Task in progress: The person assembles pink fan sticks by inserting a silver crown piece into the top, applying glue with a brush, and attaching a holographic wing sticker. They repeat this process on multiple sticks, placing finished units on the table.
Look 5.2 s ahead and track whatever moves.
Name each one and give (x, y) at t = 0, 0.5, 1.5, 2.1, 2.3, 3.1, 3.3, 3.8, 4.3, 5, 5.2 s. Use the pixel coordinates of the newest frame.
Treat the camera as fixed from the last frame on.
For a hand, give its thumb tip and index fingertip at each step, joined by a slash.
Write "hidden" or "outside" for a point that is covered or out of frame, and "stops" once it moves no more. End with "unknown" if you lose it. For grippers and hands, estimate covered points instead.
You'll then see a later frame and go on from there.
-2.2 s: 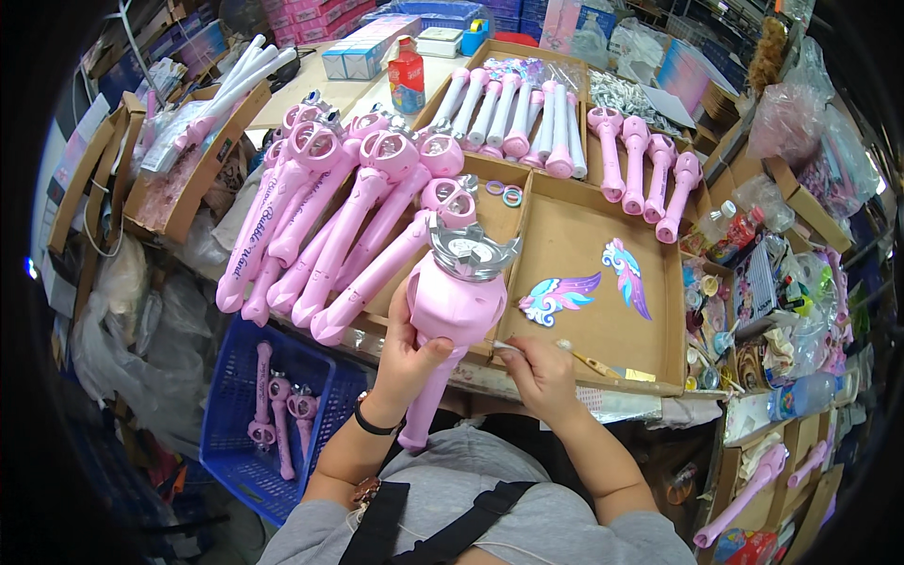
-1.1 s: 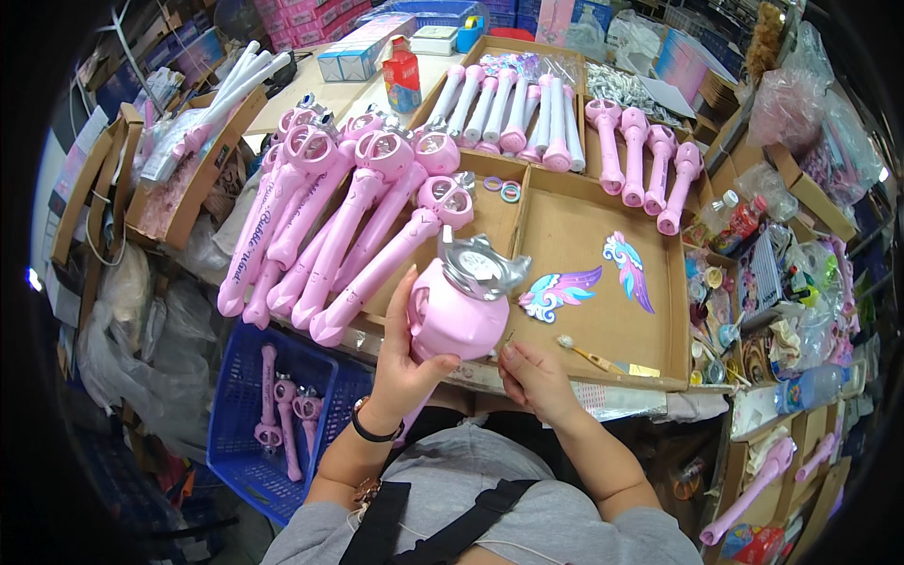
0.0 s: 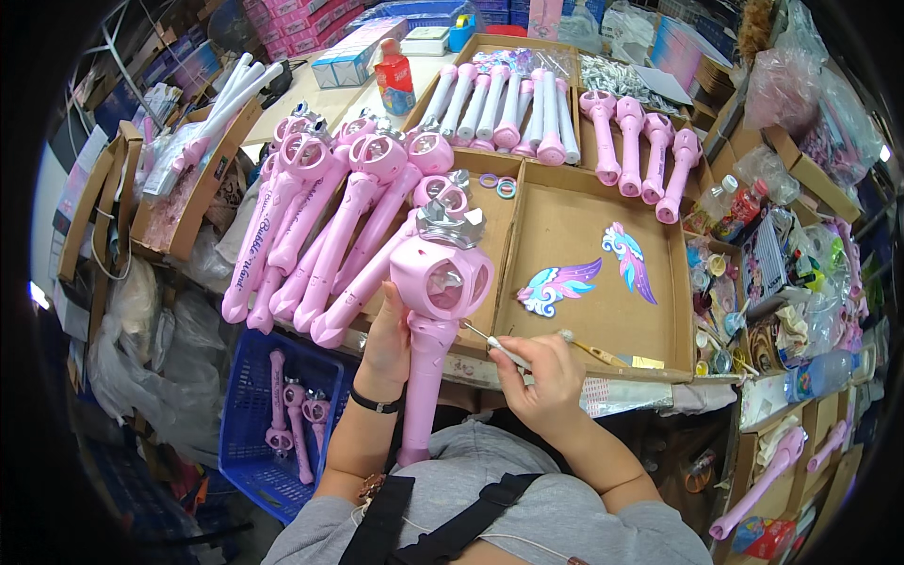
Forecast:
pink wand with silver crown: (432, 328) (446, 344) (459, 359) (459, 305) (503, 284) (599, 268) (583, 263) (558, 279) (465, 312) (460, 342) (461, 343)
small white-handled metal tool: (499, 347) (507, 346) hidden (594, 335) (608, 336) (625, 339) (626, 333) (598, 290) (508, 327) (485, 368) (495, 366)
left hand: (381, 284)/(434, 271) (448, 380)/(398, 275) (475, 395)/(427, 296) (468, 339)/(464, 306) (512, 317)/(509, 285) (613, 296)/(594, 261) (599, 286)/(579, 261) (572, 306)/(546, 254) (488, 331)/(449, 283) (469, 373)/(438, 324) (474, 373)/(444, 332)
right hand: (494, 354)/(508, 342) (497, 360)/(503, 357) (503, 371)/(496, 382) (594, 347)/(586, 348) (610, 347)/(603, 346) (622, 344)/(626, 339) (622, 339)/(627, 335) (602, 304)/(609, 286) (513, 339)/(515, 324) (495, 359)/(506, 385) (488, 373)/(508, 365)

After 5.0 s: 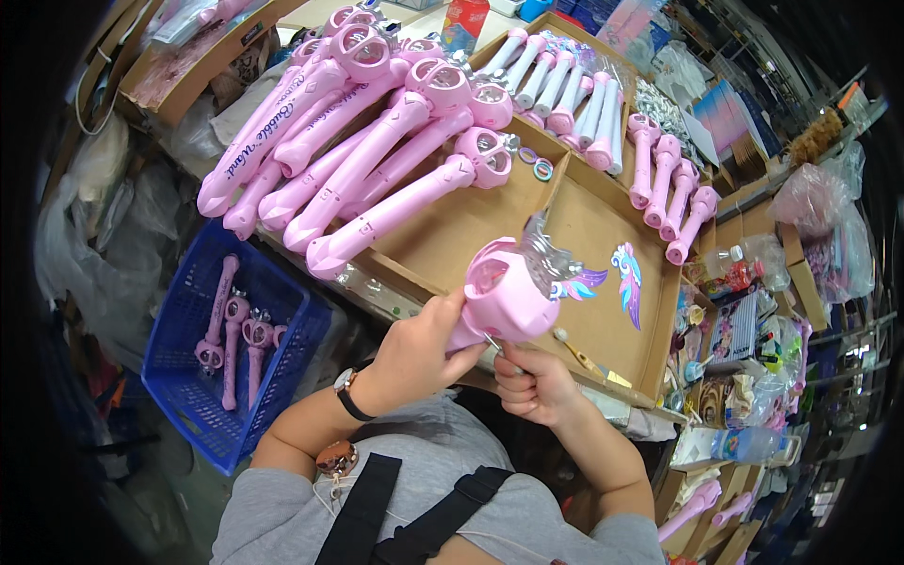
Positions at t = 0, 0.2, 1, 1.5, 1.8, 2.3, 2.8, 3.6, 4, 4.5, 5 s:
pink wand with silver crown: (482, 314) (481, 315) (436, 293) (445, 301) (460, 325) (474, 370) (464, 396) (485, 241) (496, 250) (506, 257) (500, 272)
small white-handled metal tool: (497, 347) (504, 348) (502, 335) (518, 328) hidden hidden hidden (507, 373) (509, 378) (509, 387) (501, 395)
left hand: (479, 348)/(465, 288) (485, 351)/(465, 297) (388, 236)/(454, 244) (394, 245)/(464, 244) (460, 350)/(446, 256) (469, 430)/(466, 295) (443, 426)/(478, 330) (435, 214)/(512, 200) (510, 295)/(513, 259) (527, 289)/(523, 245) (511, 288)/(526, 250)
right hand: (511, 341)/(515, 371) (497, 353)/(514, 350) (506, 350)/(502, 352) (504, 328)/(516, 320) (507, 330)/(505, 334) (479, 380)/(487, 364) (466, 406)/(468, 424) (442, 375)/(483, 361) (447, 374)/(484, 371) (446, 385)/(485, 379) (441, 391)/(478, 384)

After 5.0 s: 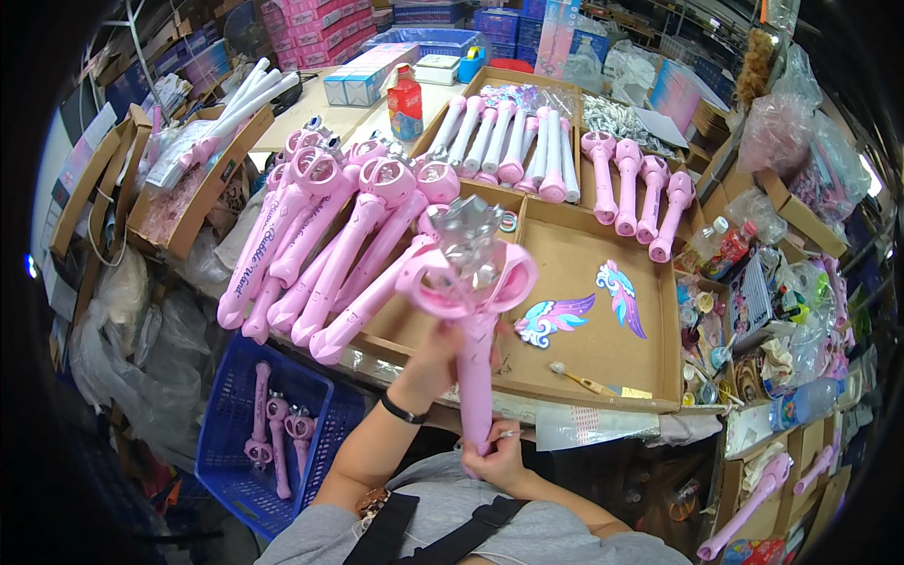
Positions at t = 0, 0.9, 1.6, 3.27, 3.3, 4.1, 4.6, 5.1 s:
pink wand with silver crown: (473, 326) (456, 342) (464, 337) (457, 375) (459, 377) (461, 378) (464, 378) (437, 348)
small white-handled metal tool: (506, 435) (504, 444) (508, 441) (633, 318) stops
pink, blue and purple wing: (552, 319) (552, 319) (552, 319) (609, 377) (609, 385) (584, 345) (592, 363) (582, 355)
left hand: (465, 338)/(486, 301) (413, 338)/(480, 309) (458, 334)/(496, 336) (424, 313)/(494, 334) (421, 313)/(493, 336) (426, 326)/(485, 358) (436, 338)/(485, 352) (409, 300)/(461, 313)
right hand: (457, 443)/(490, 431) (456, 455)/(487, 439) (458, 452)/(488, 437) (530, 375)/(518, 387) (531, 380)/(516, 391) (518, 375)/(508, 390) (518, 361)/(507, 374) (518, 381)/(510, 392)

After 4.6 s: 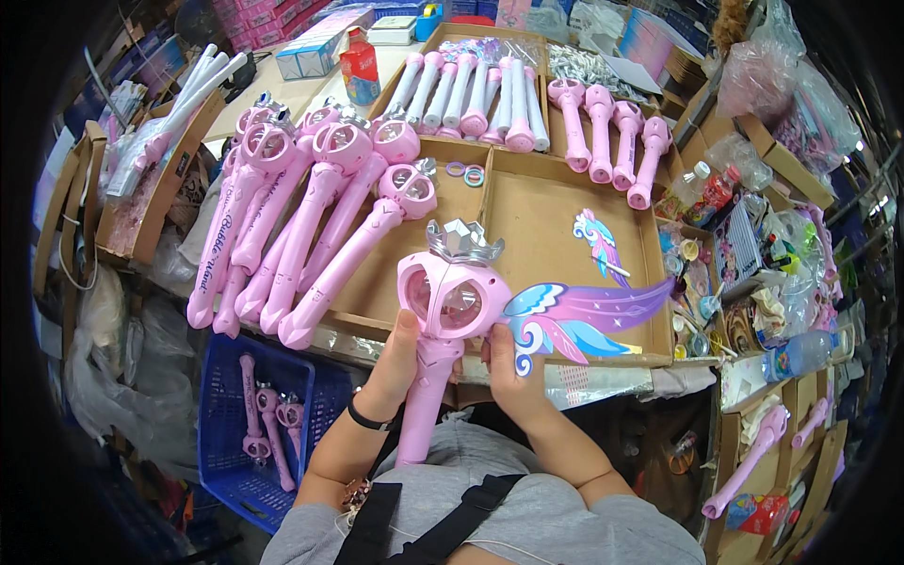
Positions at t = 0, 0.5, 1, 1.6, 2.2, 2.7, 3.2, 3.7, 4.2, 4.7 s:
pink wand with silver crown: (439, 349) (407, 319) (431, 357) (436, 360) (437, 356) (416, 296) (409, 311) (438, 335) (406, 305) (445, 290)
pink, blue and purple wing: (576, 321) (565, 313) (579, 347) (569, 341) (568, 331) (536, 301) (552, 330) (582, 314) (537, 256) (539, 276)
left hand: (403, 309)/(459, 317) (371, 270)/(430, 277) (388, 306)/(456, 321) (400, 319)/(454, 331) (401, 317)/(455, 332) (399, 270)/(385, 237) (330, 300)/(433, 275) (467, 328)/(383, 253) (429, 290)/(346, 226) (460, 335)/(428, 274)
right hand: (495, 325)/(484, 341) (498, 346)/(491, 359) (490, 354)/(483, 361) (483, 344)/(469, 355) (485, 337)/(473, 356) (467, 334)/(458, 333) (465, 347)/(456, 360) (477, 321)/(470, 321) (482, 296)/(467, 296) (438, 401)/(442, 368)

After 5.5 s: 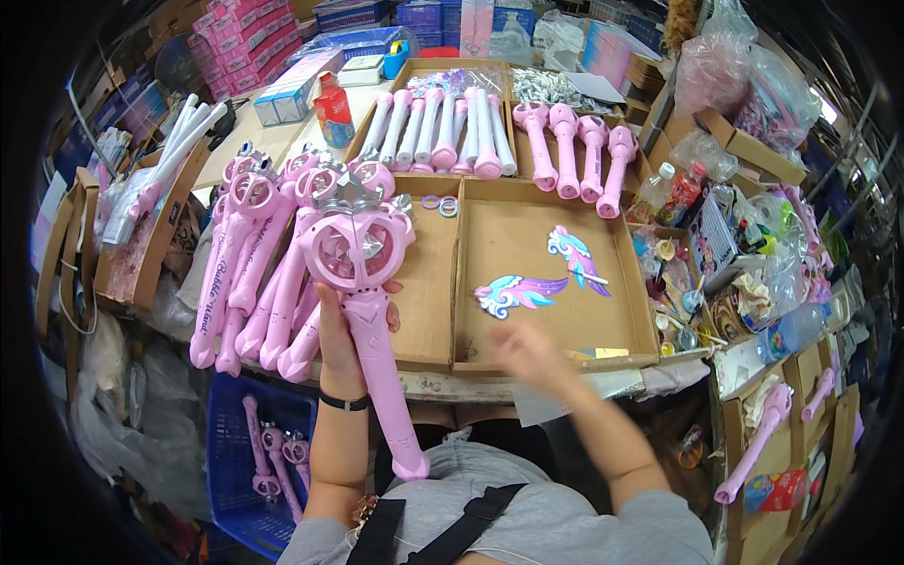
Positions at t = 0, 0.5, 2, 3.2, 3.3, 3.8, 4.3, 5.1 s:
pink wand with silver crown: (364, 311) (392, 325) (415, 342) (436, 382) (436, 385) (378, 306) (413, 297) (615, 133)
small white-handled metal tool: (595, 278) hidden (471, 338) hidden hidden (470, 410) (491, 405) hidden
left hand: (306, 285)/(376, 268) (348, 291)/(406, 277) (402, 316)/(404, 290) (452, 406)/(389, 339) (454, 408)/(396, 341) (343, 312)/(402, 287) (380, 284)/(430, 280) (357, 390)/(353, 377)
right hand: (495, 354)/(492, 335) (542, 302)/(545, 291) (479, 346)/(488, 336) (484, 383)/(488, 368) (482, 386)/(485, 375) (427, 434)/(460, 405) (447, 427)/(480, 406) (609, 145)/(627, 145)

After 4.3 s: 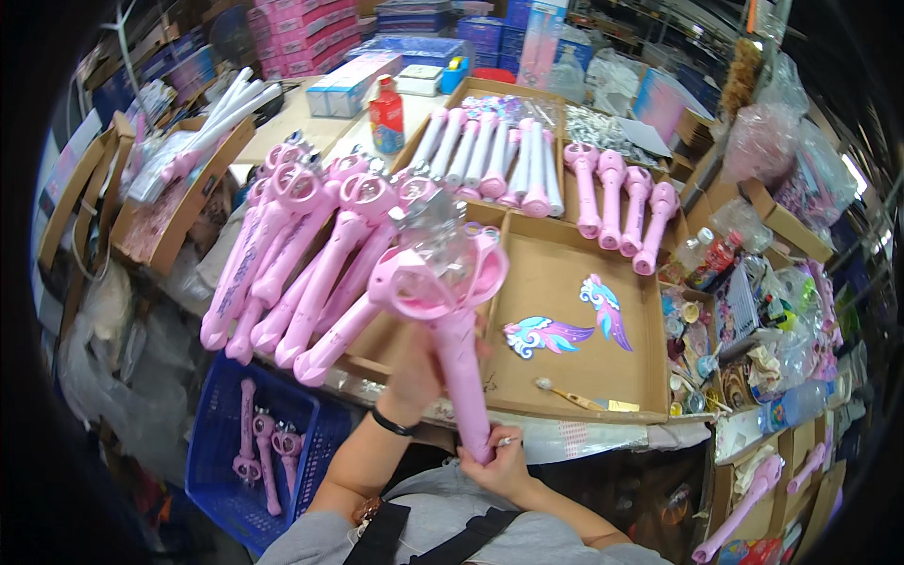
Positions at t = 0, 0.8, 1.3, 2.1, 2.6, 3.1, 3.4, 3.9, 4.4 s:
pink wand with silver crown: (452, 328) (659, 189) (645, 186) stops
pink wand with silver crown: (325, 264) (325, 264) (328, 257) (420, 350) (444, 377) (453, 384) (457, 382) (474, 402) (479, 403)
small white-handled metal tool: (506, 442) hidden hidden (503, 389) (511, 397) (502, 398) (500, 385) (490, 430) (489, 432)
left hand: (421, 310)/(468, 312) (372, 405)/(370, 390) (355, 253)/(344, 219) (437, 356)/(443, 325) (467, 398)/(463, 345) (480, 396)/(457, 348) (483, 391)/(460, 348) (476, 426)/(462, 376) (479, 431)/(466, 379)
right hand: (454, 453)/(490, 439) (651, 199)/(668, 201) (648, 224)/(665, 224) (502, 400)/(512, 384) (515, 408)/(520, 397) (505, 412)/(508, 398) (509, 390)/(512, 384) (492, 425)/(495, 438) (497, 424)/(521, 453)

